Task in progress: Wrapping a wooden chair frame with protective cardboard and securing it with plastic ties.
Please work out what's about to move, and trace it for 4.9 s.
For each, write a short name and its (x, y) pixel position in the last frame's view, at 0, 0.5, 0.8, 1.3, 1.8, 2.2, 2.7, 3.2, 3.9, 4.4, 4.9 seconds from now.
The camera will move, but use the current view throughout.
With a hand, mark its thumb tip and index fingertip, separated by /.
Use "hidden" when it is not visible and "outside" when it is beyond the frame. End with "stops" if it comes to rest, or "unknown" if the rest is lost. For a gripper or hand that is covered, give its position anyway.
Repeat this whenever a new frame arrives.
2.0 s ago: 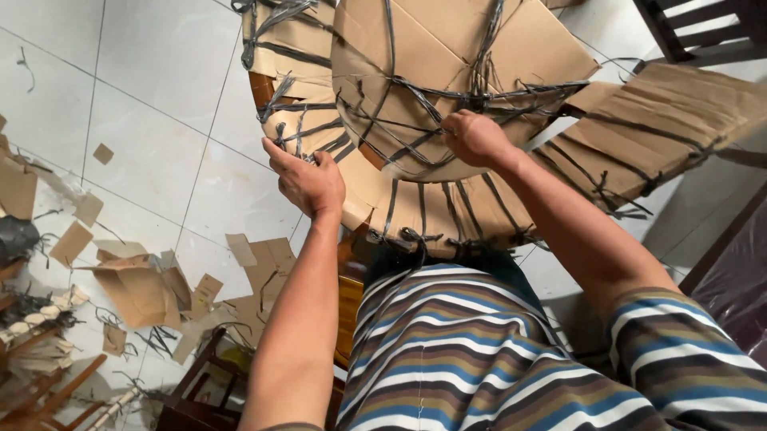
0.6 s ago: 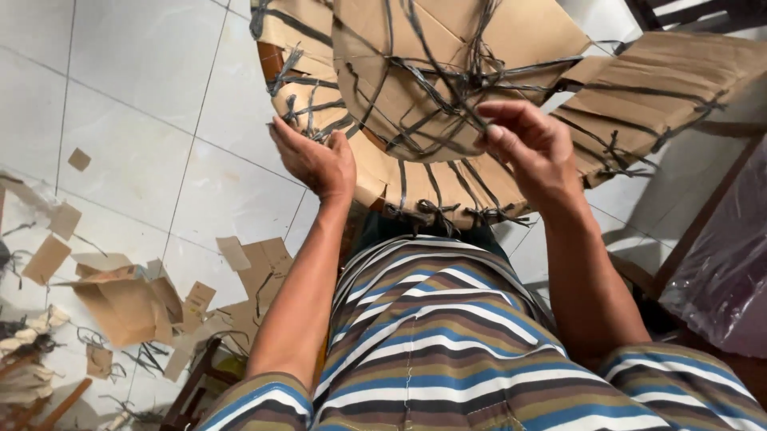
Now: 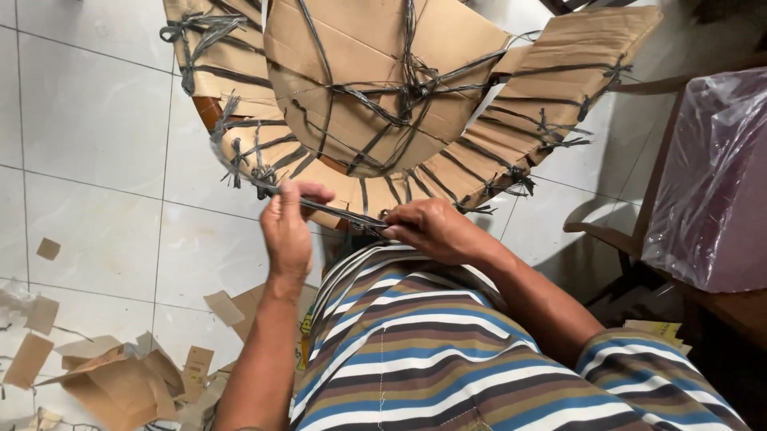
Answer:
dark gray plastic tie: (342, 214) (359, 169) (365, 163) (409, 163) (479, 197) (472, 201) (486, 212) (585, 260) (556, 135) hidden hidden
left hand: (280, 181)/(321, 188) (152, 146)/(202, 149) (130, 133)/(178, 143) (144, 144)/(197, 145) (386, 198)/(405, 210) (371, 200)/(370, 216) (385, 203)/(380, 206) (380, 141)/(384, 154) (494, 117)/(489, 122) (489, 91)/(485, 96) (506, 85)/(497, 97)
right hand: (389, 233)/(381, 228) (528, 185)/(524, 187) (570, 176)/(571, 187) (610, 170)/(603, 184) (423, 227)/(438, 157) (418, 223)/(413, 216) (470, 221)/(466, 219) (687, 246)/(680, 250) (559, 138)/(554, 141) (504, 116)/(495, 123) (500, 126)/(495, 132)

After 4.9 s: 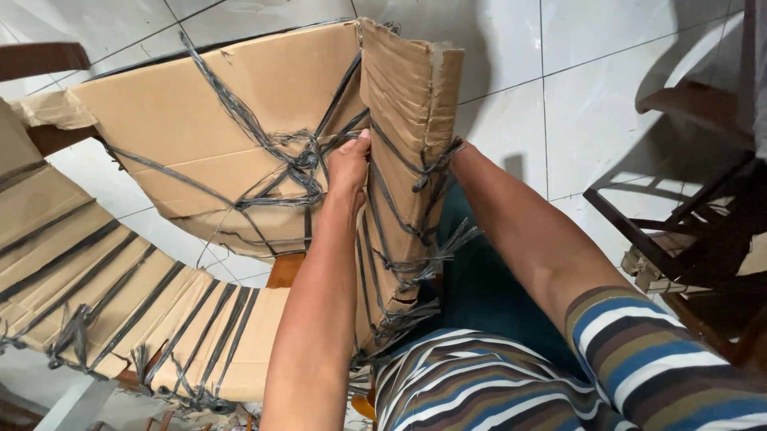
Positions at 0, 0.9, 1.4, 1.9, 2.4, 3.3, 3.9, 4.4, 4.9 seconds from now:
dark gray plastic tie: hidden (449, 221) (410, 228) (410, 227) (407, 230) (381, 230) (395, 239) (414, 226) (424, 255)
left hand: (375, 128)/(380, 136) (366, 218)/(375, 212) (422, 236)/(429, 229) (412, 220)/(404, 235) (407, 231)/(414, 237) (385, 213)/(397, 230) (406, 259)/(393, 234) (379, 231)/(382, 227) (430, 271)/(425, 242)
right hand: (410, 154)/(412, 160) (476, 218)/(473, 223) (418, 254)/(429, 251) (432, 254)/(410, 234) (425, 238)/(420, 221) (395, 250)/(392, 240) (398, 239)/(399, 237) (459, 229)/(463, 216) (436, 254)/(437, 248)

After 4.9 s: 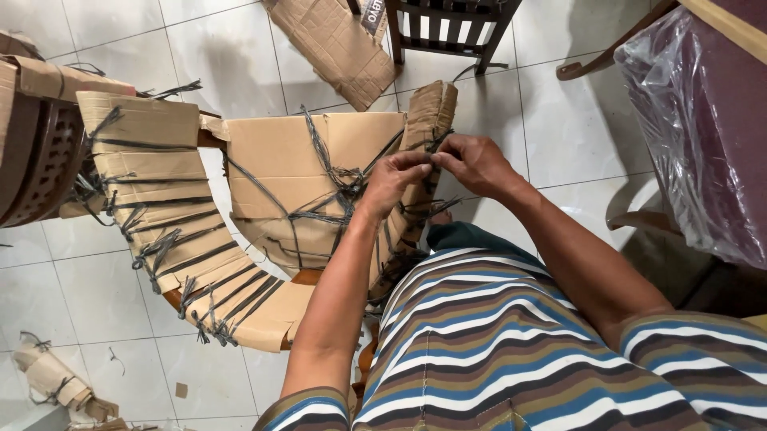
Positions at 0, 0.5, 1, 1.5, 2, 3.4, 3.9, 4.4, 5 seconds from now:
dark gray plastic tie: (430, 158) (419, 153) (421, 152) (419, 147) (423, 148) (433, 160) (420, 149) stops
left hand: (433, 166)/(432, 156) (431, 163)/(429, 166) (424, 150)/(423, 158) (421, 166)/(409, 139) (417, 164)/(407, 146) (416, 172)/(414, 176) (360, 239)/(358, 234) (276, 309)/(247, 309) (289, 320)/(267, 312)
right hand: (437, 153)/(438, 159) (427, 155)/(418, 155) (429, 159)/(421, 152) (425, 153)/(425, 149) (428, 155)/(425, 156) (449, 153)/(455, 154) (479, 149)/(477, 150) (458, 167)/(453, 168) (452, 188)/(455, 183)

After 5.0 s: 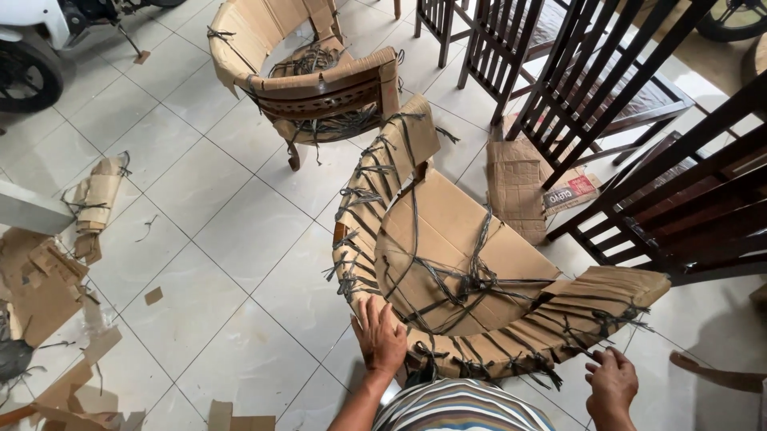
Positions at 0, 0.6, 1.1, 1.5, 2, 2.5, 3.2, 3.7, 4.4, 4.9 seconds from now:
dark gray plastic tie: (388, 273) (388, 273) (388, 273) (388, 273) (388, 273) (388, 273) (417, 280) (413, 314) (396, 312) (461, 323)
left hand: (399, 327)/(390, 305) (391, 332)/(386, 314) (352, 278)/(320, 259) (355, 276)/(329, 262) (355, 278)/(328, 265) (355, 274)/(327, 261) (359, 272)/(331, 262) (366, 273)/(336, 253) (294, 284)/(301, 308) (313, 287)/(308, 310)
right hand: (610, 351)/(609, 350) (582, 348)/(579, 350) (586, 351)/(592, 355) (601, 348)/(619, 337) (473, 258)/(471, 250) (411, 311)/(402, 303) (428, 270)/(420, 266) (431, 323)/(423, 309) (499, 336)/(498, 333) (624, 346)/(616, 356)

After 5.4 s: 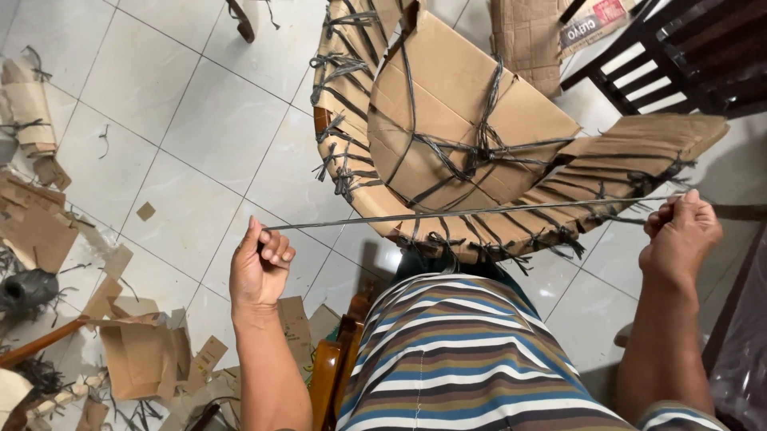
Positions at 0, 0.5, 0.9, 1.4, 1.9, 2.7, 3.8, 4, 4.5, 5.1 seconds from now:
dark gray plastic tie: (473, 211) (463, 188) (448, 187) (338, 206) (287, 174) (173, 66) (160, 9) (182, 4) outside (402, 39)
left hand: (253, 217)/(263, 240) (251, 237)/(264, 242) (235, 201)/(238, 225) (144, 214)/(147, 222) (92, 191)/(99, 205) (91, 20)/(89, 58) outside outside outside outside
right hand: (694, 194)/(673, 206) (687, 128)/(661, 152) (696, 144)/(667, 167) (583, 188)/(567, 193) (516, 140)/(499, 145) (157, 30)/(174, 72) (164, 19)/(162, 14) (195, 19)/(198, 16) (461, 57)/(460, 58) (414, 47)/(416, 52)

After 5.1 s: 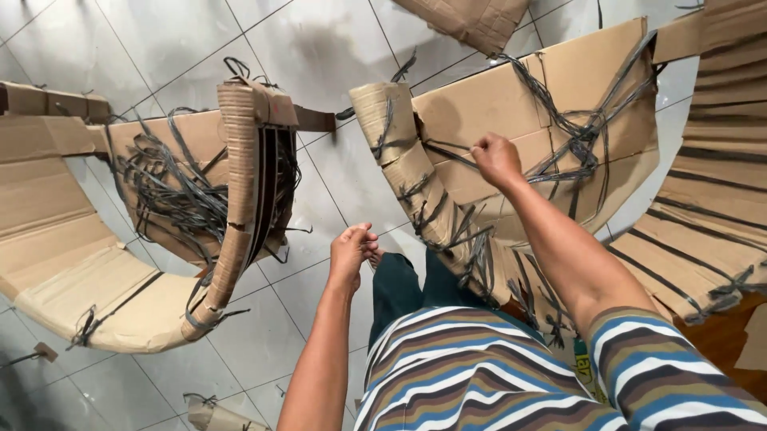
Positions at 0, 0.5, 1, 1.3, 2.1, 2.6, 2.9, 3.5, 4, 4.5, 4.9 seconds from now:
dark gray plastic tie: (449, 151) (430, 141) (427, 146) (429, 142) (388, 191) (388, 187) (387, 195) (387, 192) (380, 174) (380, 175) (380, 196)
left hand: (367, 230)/(371, 226) (397, 183)/(397, 181) (396, 184)/(385, 178) (368, 194)/(365, 183) (321, 223)/(325, 230) (384, 192)/(388, 184) (396, 204)/(397, 182) (393, 191)/(395, 189) (380, 168)/(381, 157) (371, 173)/(372, 157) (373, 182)/(371, 179)
right hand: (473, 149)/(474, 148) (436, 152)/(434, 153) (429, 152)/(427, 157) (458, 142)/(459, 152) (482, 151)/(480, 158) (399, 195)/(401, 197) (384, 204)/(387, 204) (397, 195)/(388, 190) (389, 197)/(382, 187) (384, 193)/(389, 199) (387, 197)/(386, 200)

